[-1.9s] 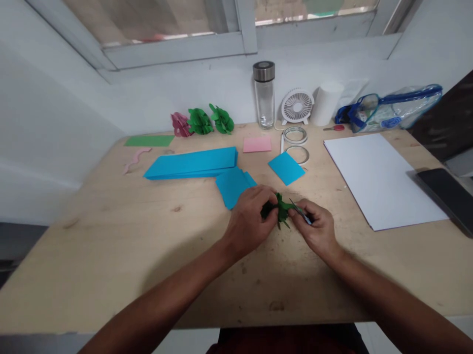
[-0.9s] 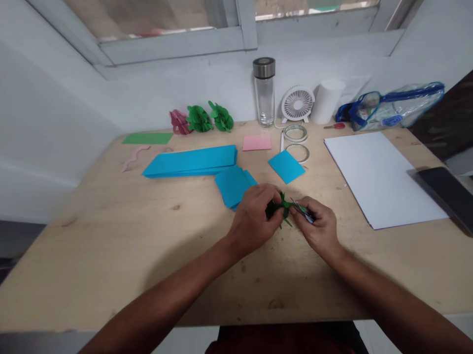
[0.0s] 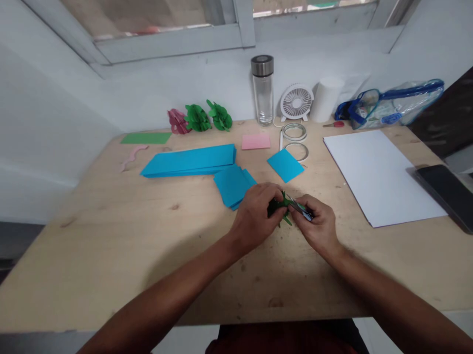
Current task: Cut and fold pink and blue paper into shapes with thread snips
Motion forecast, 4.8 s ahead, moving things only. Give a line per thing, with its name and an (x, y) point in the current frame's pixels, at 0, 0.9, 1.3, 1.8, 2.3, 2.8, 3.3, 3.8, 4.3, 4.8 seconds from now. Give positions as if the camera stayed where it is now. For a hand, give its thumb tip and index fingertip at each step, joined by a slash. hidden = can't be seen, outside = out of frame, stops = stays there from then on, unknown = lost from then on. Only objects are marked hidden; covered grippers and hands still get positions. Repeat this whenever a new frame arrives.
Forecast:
thread snips: (301, 209) (309, 211) (309, 210) (311, 211) (308, 212) (305, 212) stops
left hand: (282, 208)/(281, 205) (284, 205)/(281, 203) (284, 205)/(281, 202) (284, 206)/(282, 204) (284, 206)/(282, 204) (278, 209)/(278, 206) (279, 207)/(278, 204) (278, 206)/(280, 202) (269, 206)/(276, 202) (270, 207)/(274, 206)

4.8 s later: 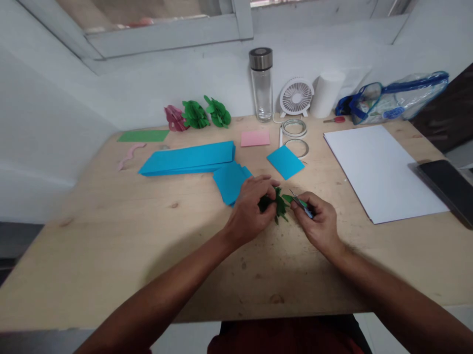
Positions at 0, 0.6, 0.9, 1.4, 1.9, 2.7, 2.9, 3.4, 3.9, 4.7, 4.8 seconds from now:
left hand: (270, 204)/(274, 204) (275, 202)/(275, 204) (276, 202)/(275, 204) (275, 202)/(275, 202) (275, 203)/(276, 200) (278, 202)/(278, 200) (278, 202)/(279, 199) (280, 204)/(280, 200) (280, 203)/(280, 200) (280, 204)/(283, 196) (282, 207)/(284, 187)
right hand: (293, 205)/(293, 210) (293, 208)/(293, 210) (294, 207)/(293, 209) (293, 207)/(293, 210) (292, 208)/(292, 211) (291, 206)/(291, 205) (293, 204)/(294, 203) (291, 203)/(291, 202) (289, 203)/(291, 202) (289, 206)/(288, 202) (290, 206)/(289, 198)

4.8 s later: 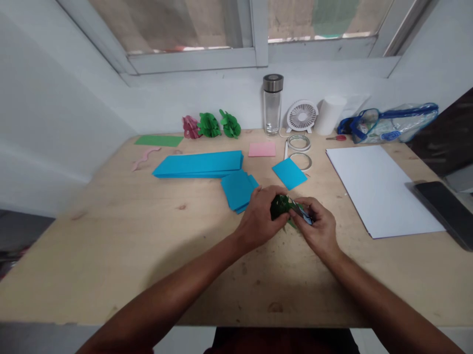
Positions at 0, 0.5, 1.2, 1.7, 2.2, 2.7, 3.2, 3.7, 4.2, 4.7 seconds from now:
green honeycomb paper turtle: (282, 207) (274, 211) (275, 211) (273, 211) (267, 207) (270, 206) stops
thread snips: (302, 212) (305, 216) (303, 219) (312, 208) (305, 210) (306, 219) (281, 234) stops
left hand: (285, 214)/(289, 196) (258, 214)/(268, 191) (260, 207)/(263, 207) (257, 203)/(260, 204) (252, 195)/(250, 199) (255, 198)/(253, 198) (261, 200)/(261, 203) (262, 200)/(264, 202) (261, 198)/(262, 202) (264, 212)/(266, 199)
right hand: (292, 214)/(292, 207) (291, 216)/(293, 211) (289, 218)/(290, 215) (295, 210)/(299, 196) (289, 212)/(291, 201) (298, 218)/(291, 205) (289, 229)/(273, 212) stops

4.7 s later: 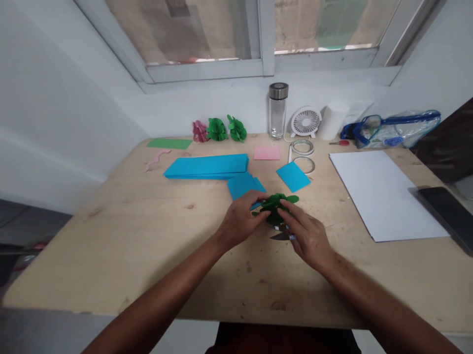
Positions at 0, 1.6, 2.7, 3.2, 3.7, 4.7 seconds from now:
green honeycomb paper turtle: (275, 209) (256, 150) (257, 127) stops
thread snips: (284, 233) (301, 236) hidden hidden hidden (298, 226)
left hand: (268, 212)/(271, 200) (244, 150)/(246, 152) (248, 124)/(250, 126) (246, 126)/(250, 120) (241, 132)/(245, 123) (256, 135)/(261, 127)
right hand: (294, 229)/(278, 212) (303, 235)/(289, 211) unknown

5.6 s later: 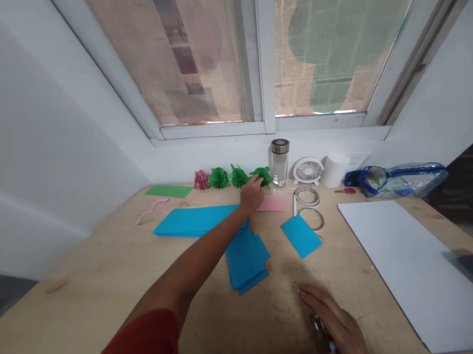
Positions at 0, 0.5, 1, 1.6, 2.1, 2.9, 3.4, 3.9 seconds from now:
thread snips: (322, 332) (322, 331) (322, 329) (321, 325) stops
left hand: (259, 189)/(264, 179) (226, 180)/(229, 172) (241, 183)/(238, 179) (239, 182)/(235, 179) unknown
right hand: (322, 352)/(301, 296) (318, 334)/(300, 296) (322, 349)/(301, 296) (318, 349)/(300, 294) (317, 342)/(299, 294) stops

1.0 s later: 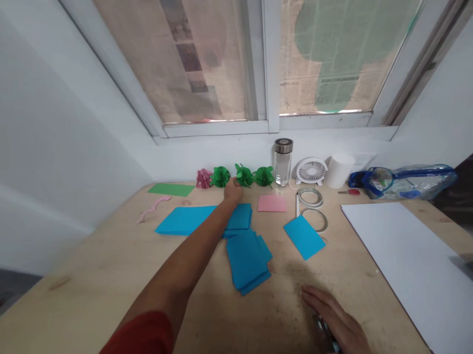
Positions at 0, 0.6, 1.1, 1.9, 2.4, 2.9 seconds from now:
right hand: outside/(304, 299) outside/(303, 296) (321, 346)/(302, 297) stops

